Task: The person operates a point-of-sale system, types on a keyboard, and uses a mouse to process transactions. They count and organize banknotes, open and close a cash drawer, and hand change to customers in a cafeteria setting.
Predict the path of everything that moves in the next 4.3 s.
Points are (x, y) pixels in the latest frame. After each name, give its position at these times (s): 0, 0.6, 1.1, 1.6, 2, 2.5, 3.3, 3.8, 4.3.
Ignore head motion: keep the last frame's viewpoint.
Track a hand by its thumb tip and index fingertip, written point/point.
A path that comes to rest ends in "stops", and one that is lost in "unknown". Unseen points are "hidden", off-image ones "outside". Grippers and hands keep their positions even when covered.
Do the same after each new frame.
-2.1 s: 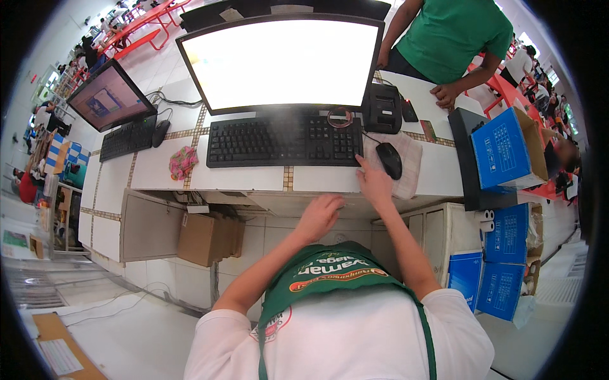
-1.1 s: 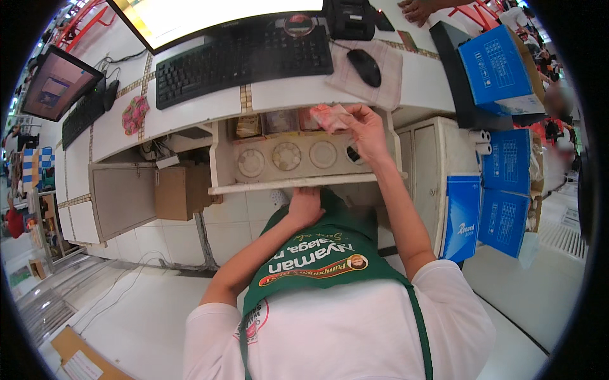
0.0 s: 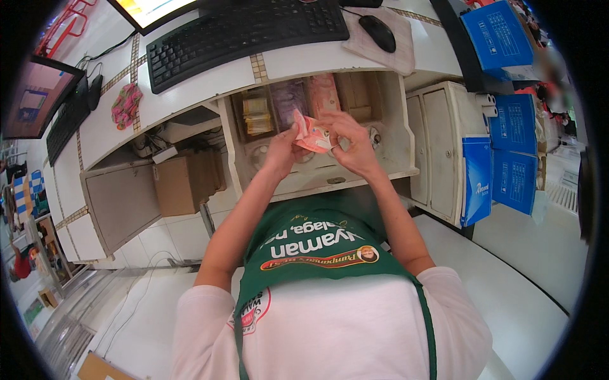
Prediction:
red banknote: (310, 134) (323, 93) (326, 90) hidden hidden hidden hidden hidden hidden
left hand: (295, 125)/(305, 126) (285, 143)/(286, 140) (293, 132)/(295, 125) (263, 66)/(264, 57) (275, 56)/(262, 38) (287, 59)/(272, 36) unknown
right hand: (331, 140)/(324, 133) (332, 107)/(326, 99) (377, 48)/(382, 32) (361, 38)/(365, 24) (360, 41)/(364, 29) (355, 38)/(362, 25) (358, 39)/(366, 20) (361, 36)/(364, 17) (362, 36)/(375, 15)

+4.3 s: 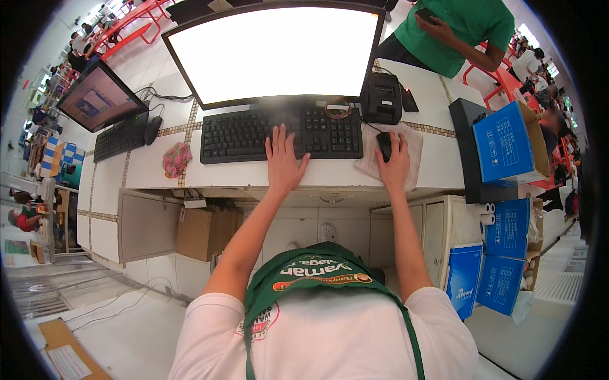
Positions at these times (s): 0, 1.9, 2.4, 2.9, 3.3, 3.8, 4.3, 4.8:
white paper receipt: hidden hidden hidden hidden (383, 82) (387, 80) (429, 77) (440, 83)
left hand: (306, 154)/(291, 134) (304, 354)/(372, 335) outside/(319, 362) outside/(378, 332) (378, 331)/(418, 312) (287, 137)/(284, 128) (269, 123)/(266, 118) (277, 123)/(276, 118)

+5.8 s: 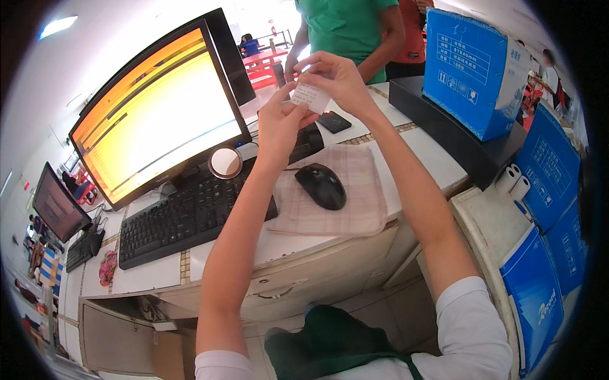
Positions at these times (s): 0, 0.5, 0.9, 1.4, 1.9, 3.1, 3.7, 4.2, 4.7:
white paper receipt: (310, 96) (301, 92) (364, 79) (358, 84) hidden hidden hidden hidden hidden
left hand: (305, 105)/(294, 85) (296, 104)/(285, 87) (302, 109)/(301, 99) (319, 131)/(309, 121) (321, 129)/(315, 116) (311, 125)/(311, 114) stops
right hand: (301, 79)/(297, 70) (301, 81)/(296, 73) (363, 81)/(361, 70) (346, 87)/(361, 72) (344, 86)/(352, 73) unknown

